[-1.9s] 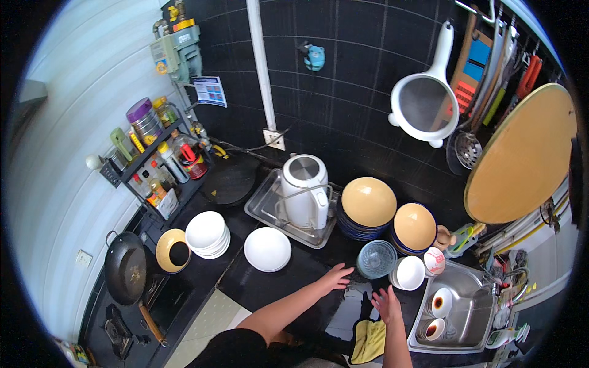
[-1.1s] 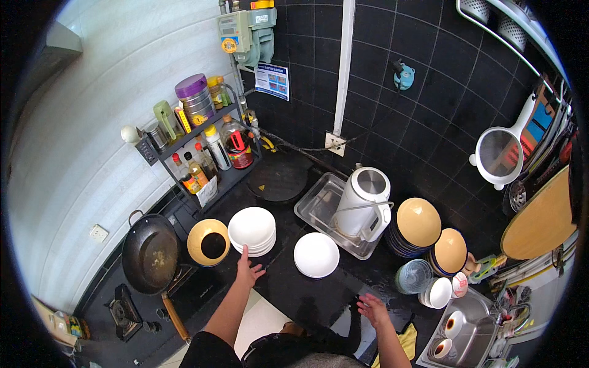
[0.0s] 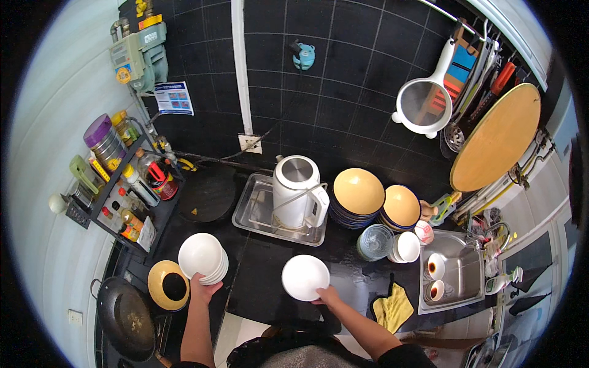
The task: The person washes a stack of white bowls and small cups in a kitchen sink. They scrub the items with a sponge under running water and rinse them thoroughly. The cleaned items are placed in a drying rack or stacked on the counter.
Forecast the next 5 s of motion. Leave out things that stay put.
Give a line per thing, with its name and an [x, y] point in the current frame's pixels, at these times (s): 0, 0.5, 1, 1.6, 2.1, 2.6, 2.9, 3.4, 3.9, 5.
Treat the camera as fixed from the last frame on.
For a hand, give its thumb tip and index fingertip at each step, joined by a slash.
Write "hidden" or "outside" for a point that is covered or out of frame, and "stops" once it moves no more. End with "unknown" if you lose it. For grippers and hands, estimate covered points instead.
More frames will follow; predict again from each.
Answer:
stack of large white bowls: [202, 258] [237, 266] [306, 276] [334, 262] [334, 258] [334, 257] [334, 257] [335, 257] [333, 257] [342, 254]
stack of medium white patterned bowls: [306, 278] [343, 294] [364, 295] [376, 297] stops
stack of small white bowls: [406, 247] [406, 247] [406, 247] [406, 247] [406, 247] [406, 247] [398, 248] [409, 263] [418, 260] [418, 260]
left hand: [202, 274]/[208, 269] [229, 286]/[234, 276] [287, 293]/[286, 280] [318, 279]/[314, 268] [318, 274]/[314, 265] [319, 273]/[317, 266] [318, 273]/[317, 267] [318, 273]/[318, 267] [318, 274]/[315, 267] [328, 271]/[323, 261]
right hand: [316, 289]/[317, 287] [350, 304]/[350, 302] [366, 308]/[367, 303] [374, 311]/[374, 306] [368, 305]/[365, 305] [405, 265]/[399, 272] [391, 259]/[389, 253] [403, 273]/[402, 268] [397, 265]/[390, 273] [373, 259]/[370, 254]

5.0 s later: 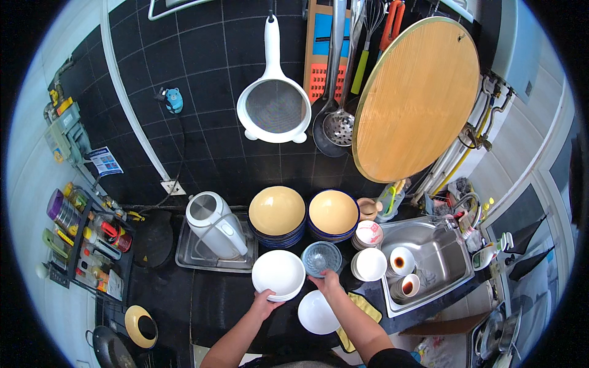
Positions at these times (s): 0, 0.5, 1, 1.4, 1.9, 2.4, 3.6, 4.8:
left hand: [273, 293]/[270, 283] [276, 288]/[271, 278] [277, 288]/[269, 279] [277, 286]/[268, 280] [277, 287]/[269, 279] [280, 287]/[271, 280] [280, 280]/[254, 277] [276, 285]/[263, 275]
right hand: [321, 272]/[319, 267] [330, 276]/[329, 271] [339, 258]/[339, 266] [331, 265]/[328, 271] [336, 266]/[333, 267] [339, 261]/[342, 264] [334, 280]/[342, 274] [292, 243]/[298, 245]

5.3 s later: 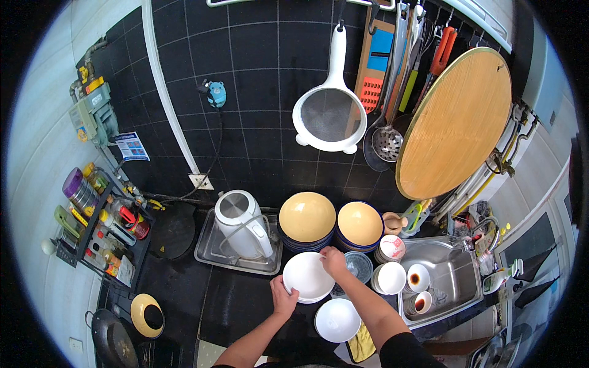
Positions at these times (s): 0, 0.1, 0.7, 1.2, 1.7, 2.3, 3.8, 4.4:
stack of medium white patterned bowls: [337, 320] [337, 320] [337, 320] [337, 320] [337, 320] [337, 320] [336, 321] [304, 327]
left hand: [294, 289]/[284, 278] [294, 290]/[280, 277] [300, 289]/[277, 281] [303, 292]/[290, 286] [301, 291]/[290, 284] [300, 290]/[286, 284] [328, 324]/[317, 316] [294, 339]/[290, 321]
right hand: [321, 258]/[322, 254] [322, 259]/[324, 255] [349, 270]/[354, 270] [351, 280]/[360, 277] [350, 281]/[355, 278] [378, 287]/[383, 283] [352, 321]/[354, 313] [355, 329]/[357, 315]

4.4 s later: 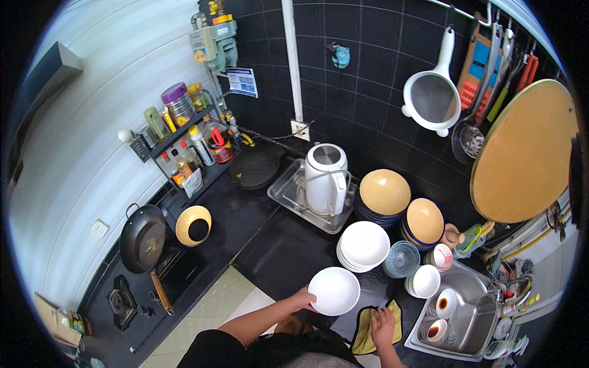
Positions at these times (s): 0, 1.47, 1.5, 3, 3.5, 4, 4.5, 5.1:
stack of medium white patterned bowls: [334, 291] [198, 251] [197, 252] [215, 250] [247, 210] [255, 204] stops
yellow cleaning cloth: [377, 328] [222, 189] [222, 189] [273, 220] [309, 251] [303, 247] [315, 256] [258, 247]
left hand: [316, 301]/[322, 285] [196, 273]/[196, 270] [195, 274]/[195, 270] [211, 274]/[211, 265] [243, 232]/[243, 222] [251, 223]/[250, 216] [246, 211]/[248, 218] [221, 257]/[224, 257]
right hand: [371, 320]/[381, 308] [217, 195]/[219, 184] [216, 195]/[218, 183] [269, 227]/[272, 213] [304, 258]/[314, 245] [295, 255]/[302, 240] [310, 259]/[321, 246] [244, 254]/[249, 239]

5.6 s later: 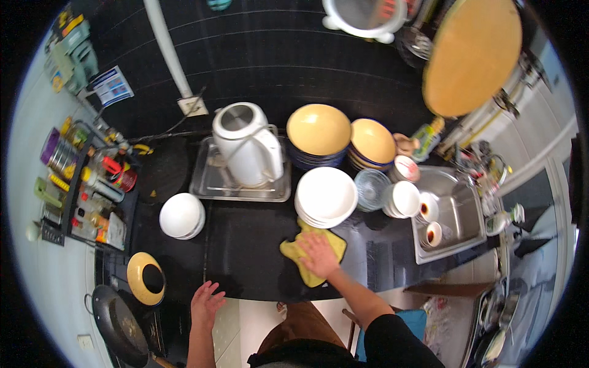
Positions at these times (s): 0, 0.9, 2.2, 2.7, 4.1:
yellow cleaning cloth: [314, 253] [365, 277] [397, 239] stops
grey scouring pad: hidden hidden [441, 233] [426, 240] [464, 202]
left hand: [207, 288]/[209, 283] [300, 269]/[300, 263] [432, 224]/[426, 221] [432, 231]/[427, 228] [465, 192]/[465, 199]
right hand: [302, 258]/[299, 240] [350, 289]/[348, 272] [441, 238]/[440, 232] [430, 239]/[429, 238] [501, 184]/[501, 180]

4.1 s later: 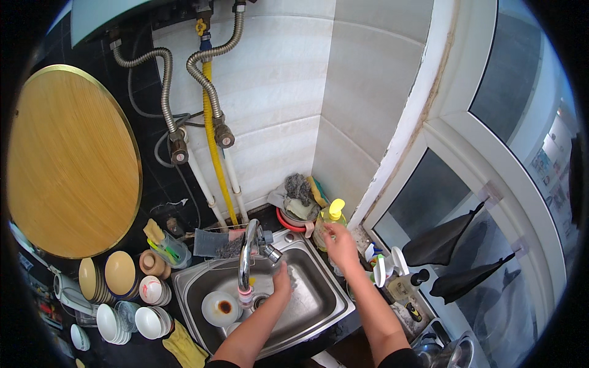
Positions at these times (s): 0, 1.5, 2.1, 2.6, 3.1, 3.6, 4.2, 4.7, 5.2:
grey scouring pad: [287, 276] [303, 279] [283, 307] [268, 312] [268, 301] [261, 304] [265, 308] [232, 313] [229, 307]
white bowl with floral outside: [221, 308] [221, 308] [221, 308] [219, 309] [227, 308] [232, 313] [236, 323] [224, 314] [236, 315]
left hand: [284, 263]/[291, 269] [307, 289]/[303, 274] [222, 320]/[216, 322] [221, 316]/[227, 322] [217, 311]/[219, 313] [223, 315]/[223, 314] [231, 322]/[219, 310] [213, 312]/[206, 302] [215, 310]/[225, 301]
right hand: [327, 234]/[328, 225] [300, 272]/[303, 265] [278, 302]/[278, 301] [264, 314]/[267, 309] [263, 303]/[266, 298] [254, 306]/[258, 300] [257, 304]/[262, 297] [238, 315]/[237, 312] [232, 311]/[228, 308]

